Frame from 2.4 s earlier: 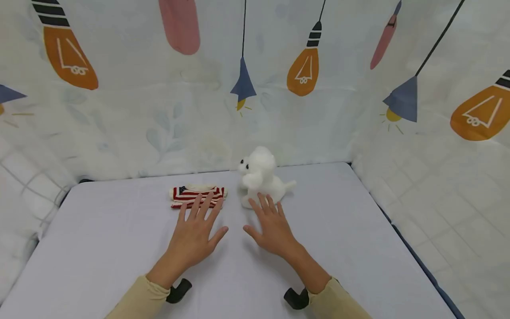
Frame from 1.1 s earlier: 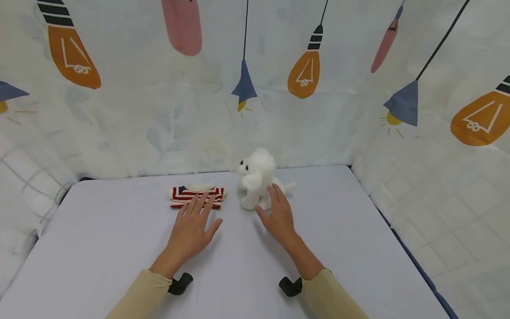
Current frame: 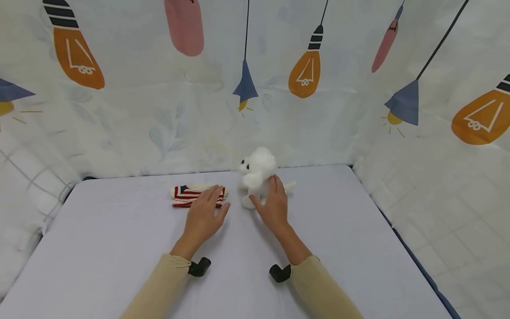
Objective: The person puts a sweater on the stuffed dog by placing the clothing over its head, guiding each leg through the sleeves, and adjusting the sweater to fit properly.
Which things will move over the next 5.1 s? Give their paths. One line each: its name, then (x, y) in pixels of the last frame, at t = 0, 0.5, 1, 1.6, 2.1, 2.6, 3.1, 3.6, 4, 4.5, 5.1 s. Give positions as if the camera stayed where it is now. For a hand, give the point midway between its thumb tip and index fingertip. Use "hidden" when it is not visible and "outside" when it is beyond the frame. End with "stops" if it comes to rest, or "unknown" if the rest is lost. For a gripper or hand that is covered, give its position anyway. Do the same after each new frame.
white stuffed dog: (259, 177) (259, 176) (258, 176) (263, 180) (254, 186) (248, 185) (248, 187) (245, 186) stops
red and white striped sweater: (197, 195) (197, 195) (197, 195) (197, 195) (197, 195) (197, 195) (197, 195) (197, 195) (197, 195) (202, 196) (207, 206)
left hand: (217, 197) (220, 197) (222, 198) (223, 194) (236, 194) (236, 189) (234, 185) (230, 186) (223, 193) (199, 197) (203, 211)
right hand: (253, 186) (251, 182) (252, 182) (258, 181) (248, 188) (245, 187) (249, 192) (247, 191) (251, 195) (243, 210) (225, 220)

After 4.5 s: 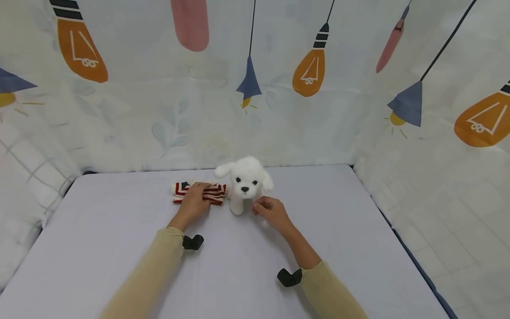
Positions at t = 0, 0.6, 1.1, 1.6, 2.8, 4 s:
red and white striped sweater: (203, 193) (208, 203) (215, 219) (213, 220) (228, 222) (242, 205)
left hand: (200, 195) (204, 208) (208, 220) (200, 197) (216, 225) (227, 205)
right hand: (245, 208) (227, 218) (216, 221) (217, 214) (223, 213) (241, 208)

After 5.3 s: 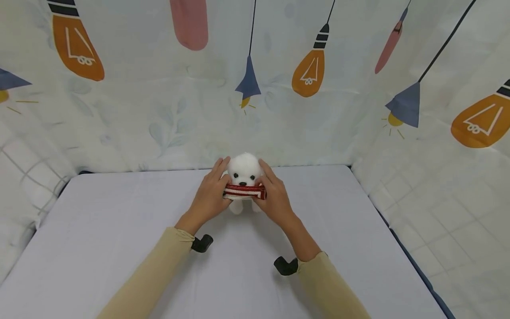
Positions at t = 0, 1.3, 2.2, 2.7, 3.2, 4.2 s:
white stuffed dog: (245, 179) (244, 200) stops
left hand: (220, 191) (227, 194) (227, 196) (228, 198) (226, 199) (220, 207)
right hand: (245, 189) (247, 191) (249, 197) stops

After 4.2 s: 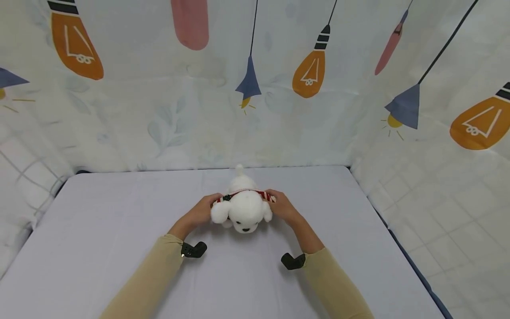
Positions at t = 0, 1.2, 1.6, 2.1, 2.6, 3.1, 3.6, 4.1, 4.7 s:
white stuffed dog: (244, 204) (238, 191) (239, 190) (238, 190) (239, 189) (235, 191) stops
red and white striped sweater: (244, 192) (241, 195) (242, 192) (241, 190) (241, 189) (238, 192) (237, 193) stops
left hand: (220, 207) (216, 189) (218, 191) (203, 186) (204, 190) (209, 194) (220, 210) (221, 211) (204, 200)
right hand: (251, 199) (242, 197) (239, 196) (237, 195) (236, 195) (229, 201) stops

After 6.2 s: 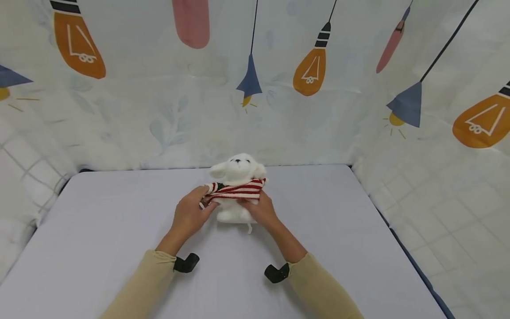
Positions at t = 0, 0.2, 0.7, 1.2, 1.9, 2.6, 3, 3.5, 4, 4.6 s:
white stuffed dog: (237, 188) (237, 188) (238, 188) (237, 188) (237, 187) (232, 188) (232, 188) (233, 187) (225, 189) (224, 190)
red and white striped sweater: (236, 191) (235, 191) (237, 194) (239, 196) (243, 187) (242, 188) (241, 188) (237, 189) (227, 179) (230, 179)
left hand: (205, 198) (203, 193) (204, 194) (211, 203) (218, 199) (220, 200) (217, 199) (209, 193) (204, 195) (212, 190)
right hand: (233, 194) (233, 195) (234, 194) (233, 195) (240, 196) (236, 191) (234, 188) (238, 195) (224, 199) (218, 205)

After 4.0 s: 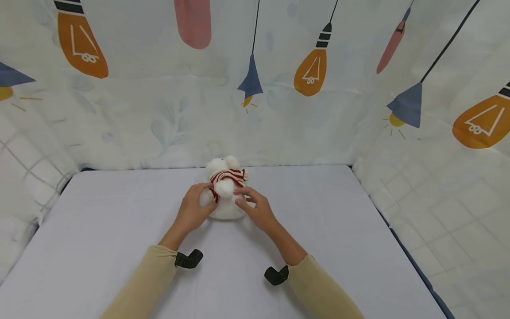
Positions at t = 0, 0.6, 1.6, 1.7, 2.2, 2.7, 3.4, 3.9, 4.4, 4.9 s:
white stuffed dog: (226, 189) (225, 189) (228, 207) (229, 207) (232, 207) (228, 207) (229, 208) stops
red and white striped sweater: (228, 178) (231, 179) (231, 193) (232, 193) (232, 193) (231, 197) (232, 197) (231, 198) (229, 197) (233, 198)
left hand: (205, 195) (213, 190) (217, 203) (218, 203) (226, 207) (223, 203) (221, 201) (221, 204) (221, 207) (218, 210)

